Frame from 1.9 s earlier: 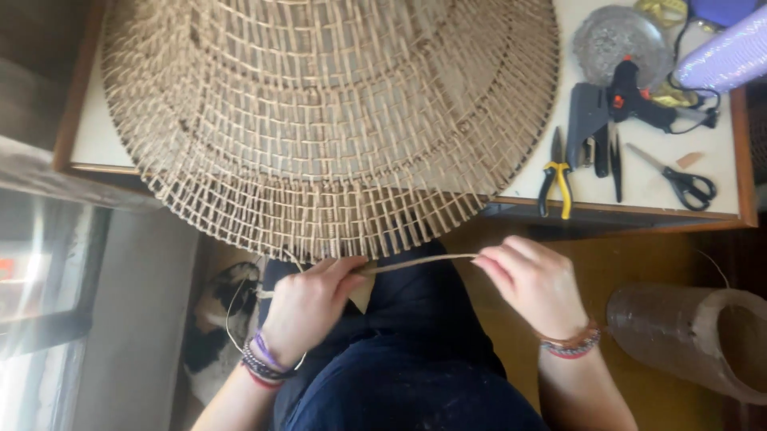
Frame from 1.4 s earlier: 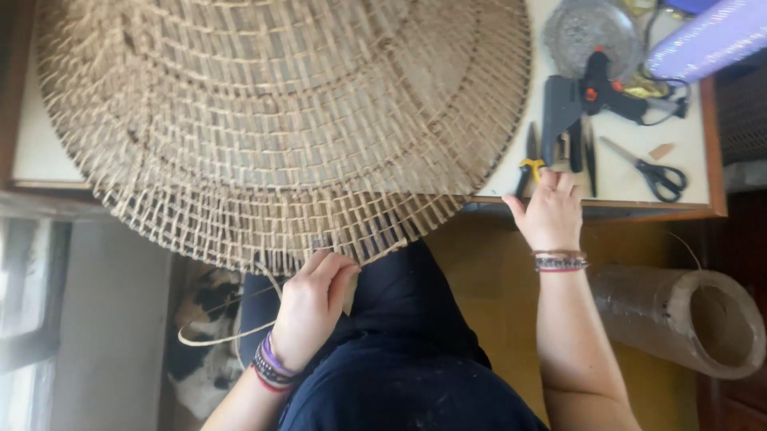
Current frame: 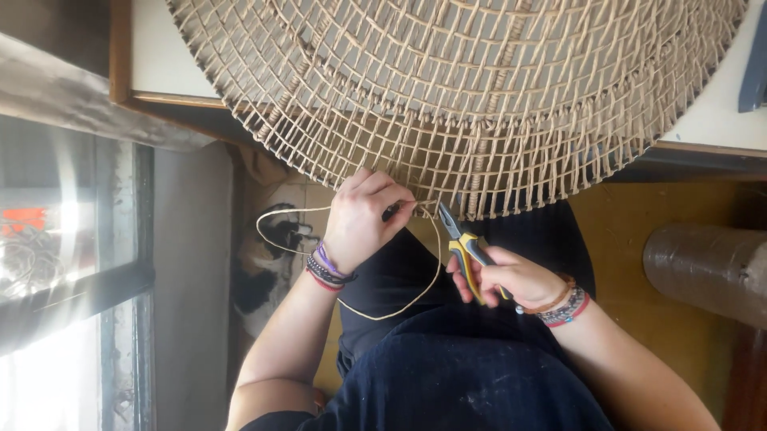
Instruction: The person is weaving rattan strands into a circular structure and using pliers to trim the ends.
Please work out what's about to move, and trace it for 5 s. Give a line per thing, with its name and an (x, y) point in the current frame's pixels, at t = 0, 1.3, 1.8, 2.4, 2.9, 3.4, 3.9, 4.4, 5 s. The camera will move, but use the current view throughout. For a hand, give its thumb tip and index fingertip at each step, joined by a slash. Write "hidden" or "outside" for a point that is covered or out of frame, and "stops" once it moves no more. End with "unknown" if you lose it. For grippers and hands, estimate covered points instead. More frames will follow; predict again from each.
yellow and black pliers: (464, 248) (524, 237) (510, 225) (604, 245) (555, 236) (577, 239) (578, 231) (558, 219) (605, 216)
long rattan strand: (434, 257) (457, 208) (437, 211) (503, 205) (483, 197) (494, 193) (496, 199) (481, 204) (494, 198)
left hand: (412, 203)/(407, 201) (480, 201)/(462, 205) (489, 231)/(483, 212) (493, 232)/(498, 220) (498, 188)/(481, 198) (508, 187)/(492, 189) (516, 196)/(506, 205) (501, 218)/(482, 226) (426, 199)/(439, 194)
right hand: (481, 283)/(452, 279) (548, 272)/(505, 266) (521, 255)/(524, 233) (604, 260)/(600, 245) (566, 265)/(528, 260) (584, 266)/(579, 238) (594, 259)/(558, 255) (569, 242)/(552, 239) (618, 240)/(619, 219)

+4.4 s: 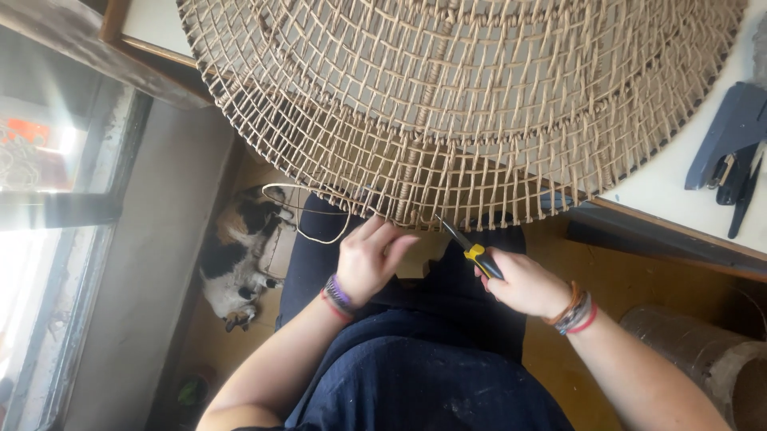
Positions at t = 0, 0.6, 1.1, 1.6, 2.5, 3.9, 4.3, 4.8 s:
yellow and black pliers: (475, 253) (534, 263) (487, 261) (442, 265) (437, 260) (458, 254) (463, 252) (551, 265)
long rattan strand: (413, 224) (435, 223) (385, 216) (380, 222) (390, 218) (404, 219) (398, 227) (441, 227)
left hand: (416, 239)/(401, 243) (365, 208)/(380, 207) (306, 183)/(315, 193) (401, 234)/(398, 238) (404, 220)/(394, 223) (425, 219)/(406, 219) (348, 215)/(360, 218) (372, 214)/(375, 217)
right hand: (493, 279)/(480, 273) (548, 290)/(555, 271) (508, 279)/(507, 261) (459, 290)/(451, 292) (463, 299)/(432, 286) (492, 290)/(461, 285) (483, 280)/(487, 272) (577, 269)/(579, 262)

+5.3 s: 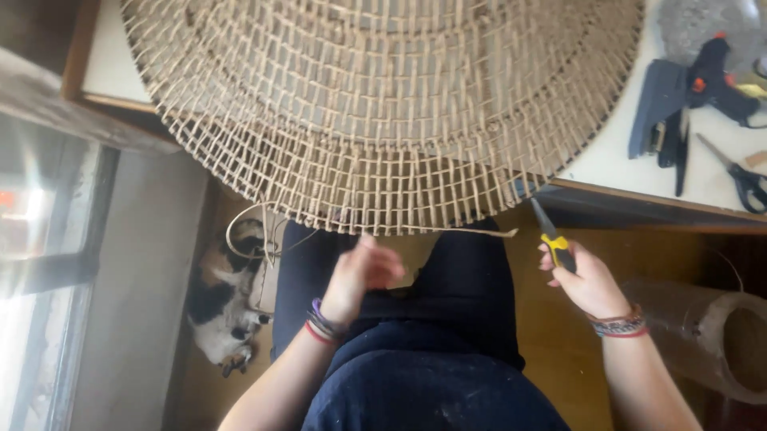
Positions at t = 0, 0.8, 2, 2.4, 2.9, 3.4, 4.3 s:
yellow and black pliers: (554, 243) (607, 155) stops
black-handled scissors: (736, 175) (736, 175) (495, 276) (494, 294) (474, 249) (601, 190) (629, 143)
long rattan strand: (437, 230) (455, 213) (449, 236) (459, 230) (445, 233) (447, 217) (414, 238)
left hand: (363, 237)/(395, 260) (459, 214)/(459, 213) (462, 224)/(459, 224) (470, 235)/(464, 233) (467, 237)/(464, 235) (477, 237)/(477, 230) (335, 237)/(340, 217)
right hand: (556, 269)/(544, 249) (629, 159)/(655, 159) (475, 301)/(479, 280) (478, 330)/(482, 308) (453, 279)/(468, 265) (583, 220)/(603, 210) (433, 244)/(440, 233)

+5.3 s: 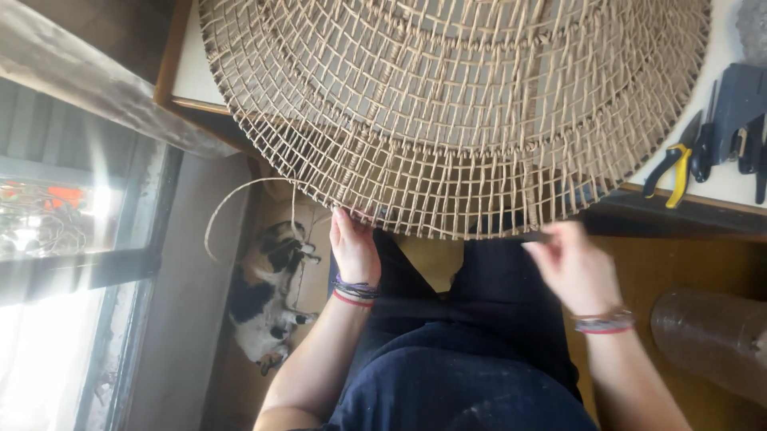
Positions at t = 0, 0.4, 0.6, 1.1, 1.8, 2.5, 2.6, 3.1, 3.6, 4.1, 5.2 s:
long rattan strand: (467, 235) (437, 230) (474, 233) (473, 231) (504, 235) (435, 232) (432, 227) (426, 225) (438, 235) (475, 202) (470, 237)
right hand: (531, 247)/(551, 233) (423, 227)/(439, 226) (517, 248)/(534, 250) (502, 239)/(522, 248) (538, 252)/(555, 254) (432, 240)/(447, 230) (430, 232)/(447, 235) (421, 232)/(438, 225) (442, 237)/(454, 231) (483, 244)/(505, 233) (489, 244)/(506, 250)

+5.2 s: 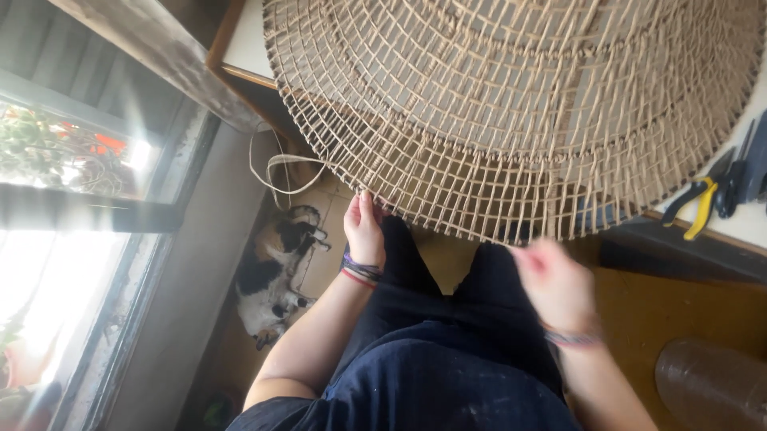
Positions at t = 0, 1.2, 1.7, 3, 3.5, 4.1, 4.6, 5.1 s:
long rattan strand: (491, 243) (501, 246) (472, 235) (503, 252) (512, 250) (465, 234) (484, 239) (461, 227)
left hand: (363, 191)/(377, 197) (364, 192)/(379, 199) (363, 188)/(378, 196) (362, 192)/(377, 198) (366, 190)/(378, 195) (245, 134)/(276, 157) (317, 180)/(298, 127) (392, 202)/(394, 201)
right hand: (510, 252)/(525, 261) (520, 258)/(538, 268) (482, 241)/(500, 251) (555, 281)/(568, 288) (558, 271)/(574, 285) (469, 232)/(488, 241) (498, 234)/(524, 259) (467, 231)/(472, 230)

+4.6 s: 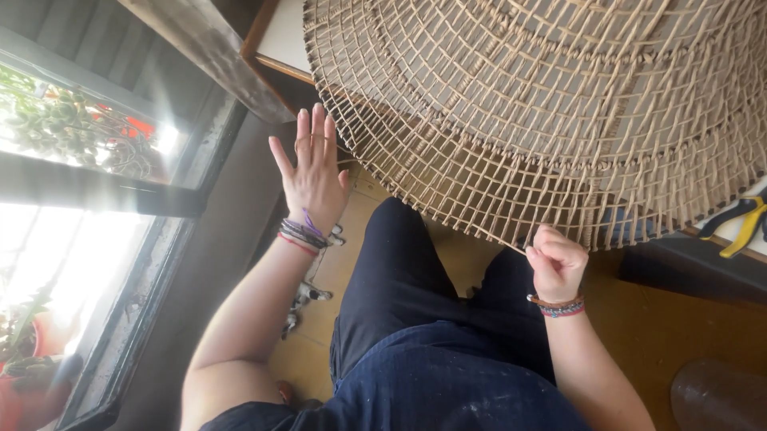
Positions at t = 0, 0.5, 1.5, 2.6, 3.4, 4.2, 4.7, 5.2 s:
long rattan strand: (509, 245) (484, 231) (469, 231) (491, 251) (578, 255) (598, 252) (535, 245) (510, 246)
left hand: (342, 174)/(328, 119) (415, 201)/(417, 200) (352, 192)/(332, 143) (364, 191)/(378, 186) (360, 152)/(365, 149) (388, 204)/(423, 201) (341, 155)/(373, 163) (389, 179)/(364, 140)
right hand: (524, 242)/(549, 270) (491, 236)/(495, 235) (477, 232)/(505, 258) (507, 252)/(532, 276) (608, 262)/(637, 284) (618, 248)/(633, 270) (547, 242)/(576, 271) (527, 258)/(532, 263)

